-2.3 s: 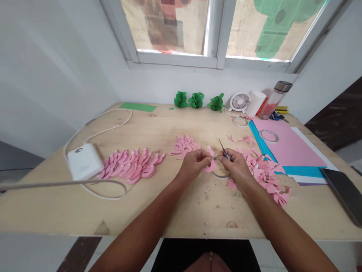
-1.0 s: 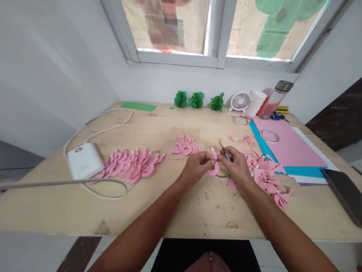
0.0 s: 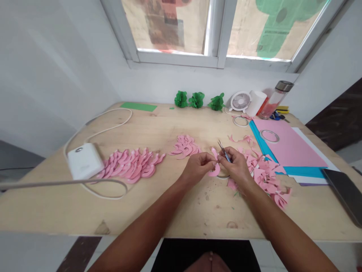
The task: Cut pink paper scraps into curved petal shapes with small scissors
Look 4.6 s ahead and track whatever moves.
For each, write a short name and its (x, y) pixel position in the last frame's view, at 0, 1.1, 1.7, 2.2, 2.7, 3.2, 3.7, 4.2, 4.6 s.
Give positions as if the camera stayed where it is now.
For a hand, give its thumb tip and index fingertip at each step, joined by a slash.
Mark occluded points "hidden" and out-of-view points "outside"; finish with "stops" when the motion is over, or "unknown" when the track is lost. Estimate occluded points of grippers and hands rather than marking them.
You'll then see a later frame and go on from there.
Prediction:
left hand: (218, 164)/(216, 166) (218, 164)/(217, 167) (218, 163)/(216, 165) (214, 160)/(213, 163) (213, 158)/(212, 161) stops

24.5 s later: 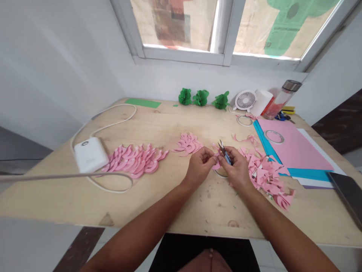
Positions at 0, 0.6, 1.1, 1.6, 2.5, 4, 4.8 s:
left hand: (218, 158)/(214, 160) (218, 159)/(215, 160) (218, 159)/(215, 160) (218, 159)/(215, 160) (218, 159)/(214, 160) (216, 157)/(215, 154) (217, 160)/(226, 156)

